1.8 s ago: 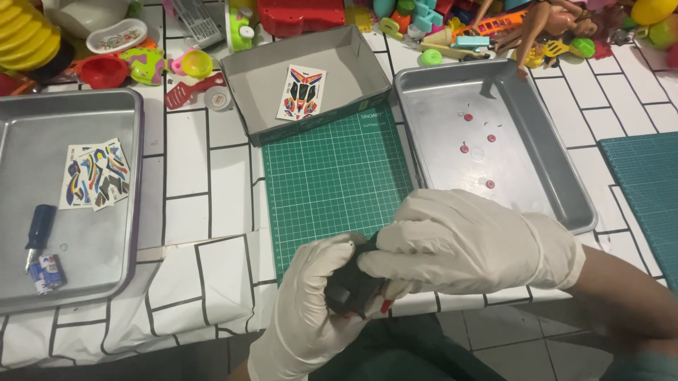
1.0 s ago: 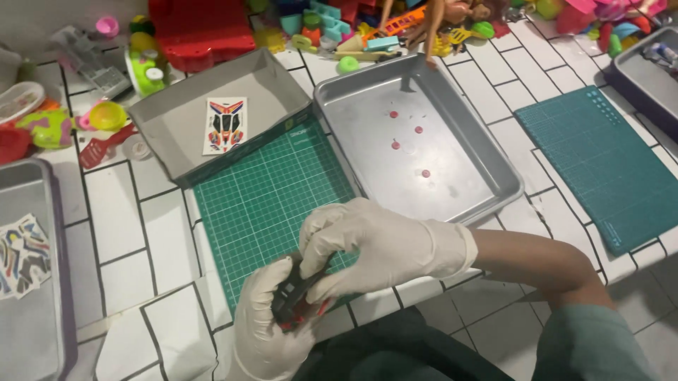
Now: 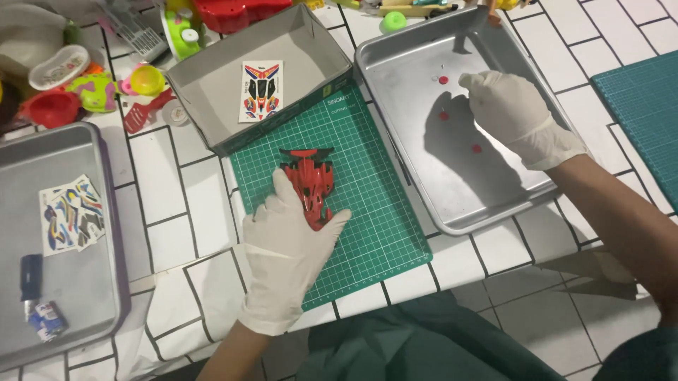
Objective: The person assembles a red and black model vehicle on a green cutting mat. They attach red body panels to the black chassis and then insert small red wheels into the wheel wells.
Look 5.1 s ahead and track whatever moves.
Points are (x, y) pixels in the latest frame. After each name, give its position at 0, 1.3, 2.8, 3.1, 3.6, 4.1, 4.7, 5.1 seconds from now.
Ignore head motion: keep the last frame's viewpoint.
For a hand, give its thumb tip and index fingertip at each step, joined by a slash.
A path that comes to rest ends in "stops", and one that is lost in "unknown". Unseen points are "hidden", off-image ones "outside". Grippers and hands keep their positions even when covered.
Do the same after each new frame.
red and black model car: (310, 194) (305, 218) (298, 229) (303, 230) (307, 233) (303, 228) (319, 203) (326, 231)
small red wheel: hidden (352, 217) (335, 276) (335, 276) (335, 276) (335, 276) hidden hidden
small red wheel: (476, 148) (476, 148) (356, 218) (352, 219) (358, 223) (358, 223) (350, 245) (289, 293)
small red wheel: (444, 115) (444, 115) (444, 115) (444, 115) (444, 115) (443, 119) (409, 163) (384, 196)
left hand: (348, 217)/(277, 175) (296, 248)/(290, 195) (276, 243)/(301, 208) (277, 240)/(304, 208) (274, 242)/(306, 207) (310, 257)/(282, 218) (344, 212)/(303, 196) (312, 275)/(324, 193)
right hand: (476, 94)/(468, 90) (345, 234)/(348, 204) (359, 222)/(354, 212) (353, 223)/(349, 209) (366, 255)/(366, 232) (453, 121)/(441, 115) (468, 129)/(481, 145) (450, 176)/(440, 170)

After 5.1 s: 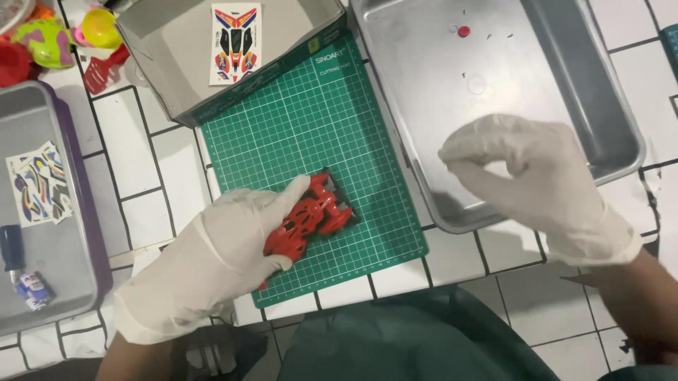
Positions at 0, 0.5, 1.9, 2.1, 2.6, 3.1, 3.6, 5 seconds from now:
red and black model car: (304, 220) (288, 227) (291, 229) (286, 226) (305, 212) (291, 213) (293, 207) (287, 199)
small red wheel: hidden hidden hidden hidden (255, 166) (264, 147) (255, 133) (255, 133)
small red wheel: (374, 181) (330, 232) (336, 238) (336, 238) (342, 266) (300, 273) (288, 259) (288, 259)
small red wheel: (463, 32) (463, 32) (463, 32) (463, 32) (427, 94) (391, 159) (352, 226) (349, 222)
left hand: (288, 268)/(303, 177) (266, 272)/(288, 191) (269, 271)/(290, 192) (248, 255)/(282, 190) (253, 244)/(325, 192) (270, 215)/(311, 205) (270, 226)/(310, 200) (268, 214)/(306, 193)
right hand: (452, 165)/(440, 158) (333, 245)/(329, 231) (319, 261)/(327, 214) (363, 264)/(383, 269) (472, 32)/(454, 28) (426, 96)/(414, 100) (343, 229)/(339, 220) (519, 59)/(506, 49)

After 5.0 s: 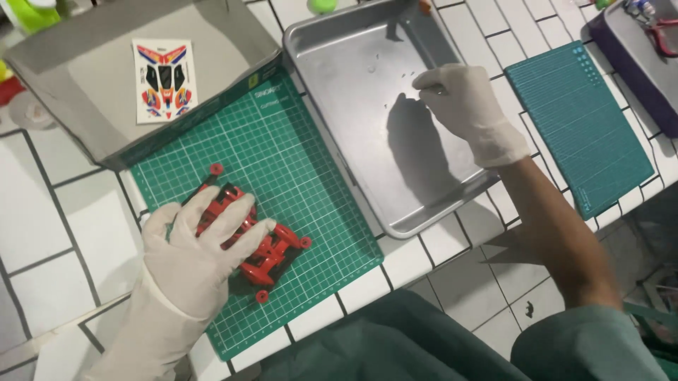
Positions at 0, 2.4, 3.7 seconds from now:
left hand: (222, 252)/(265, 223) (215, 242)/(262, 219) (216, 240)/(261, 218)
right hand: (426, 92)/(414, 85) (306, 249)/(278, 243) (305, 253)/(272, 248)

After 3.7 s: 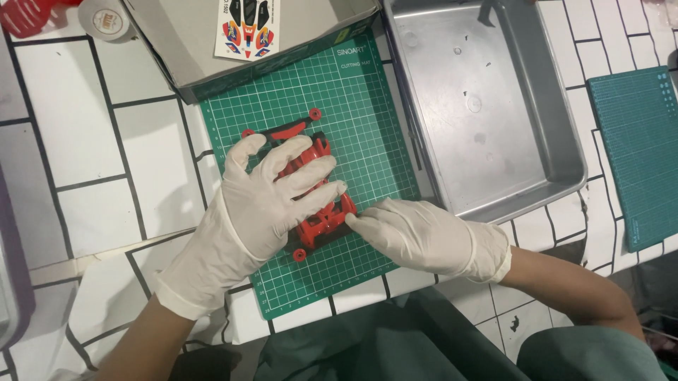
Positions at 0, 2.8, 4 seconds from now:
left hand: (283, 198)/(340, 185) (268, 196)/(327, 178) (292, 191)/(343, 170)
right hand: (371, 230)/(352, 218) (364, 219)/(343, 211) (504, 86)/(493, 74)

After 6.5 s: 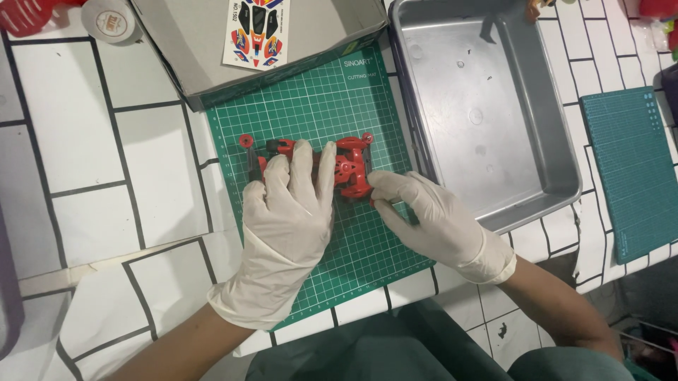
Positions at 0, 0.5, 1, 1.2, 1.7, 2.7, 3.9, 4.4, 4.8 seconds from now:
left hand: (295, 172)/(330, 143) (301, 169)/(331, 143) (296, 172)/(330, 143) (294, 174)/(331, 143) (294, 173)/(328, 144) (304, 174)/(333, 146) (310, 182)/(333, 148) (300, 177)/(333, 146) (306, 182)/(333, 146)
right hand: (379, 202)/(373, 183) (379, 203)/(374, 177) (388, 203)/(383, 207) (390, 207)/(384, 205) (376, 202)/(367, 189) (383, 201)/(367, 184) (381, 202)/(366, 199) (377, 195)/(360, 196) (386, 197)/(373, 186)

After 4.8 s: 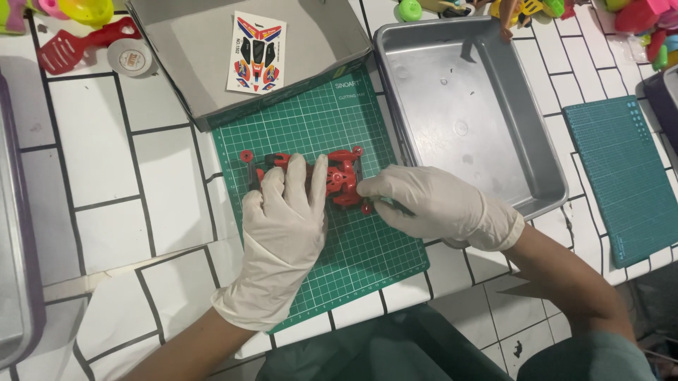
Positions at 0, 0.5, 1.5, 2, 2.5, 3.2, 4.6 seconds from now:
red and black model car: (307, 180) (308, 178) (315, 175) (347, 187) (359, 235) (328, 239) (326, 238)
small red wheel: (246, 156) (246, 156) (246, 156) (337, 122) (372, 170) (365, 187) hidden
small red wheel: hidden hidden hidden (280, 148) (311, 173) (301, 179) (301, 179)
small red wheel: (367, 210) (367, 210) (367, 210) (348, 250) (332, 296) (287, 297) (287, 297)
small red wheel: (357, 151) (357, 151) (357, 151) (392, 214) (394, 287) (351, 300) (351, 300)
left hand: (301, 190)/(325, 156) (300, 185)/(325, 157) (309, 193)/(332, 155) (330, 186)/(364, 184) (330, 220)/(380, 231) (340, 253)/(312, 245) (342, 250)/(309, 247)
right hand: (377, 203)/(363, 192) (374, 202)/(358, 203) (401, 181)/(391, 170) (482, 89)/(478, 84) (479, 104)/(468, 103) (374, 180)/(359, 173) (363, 176)/(348, 173)

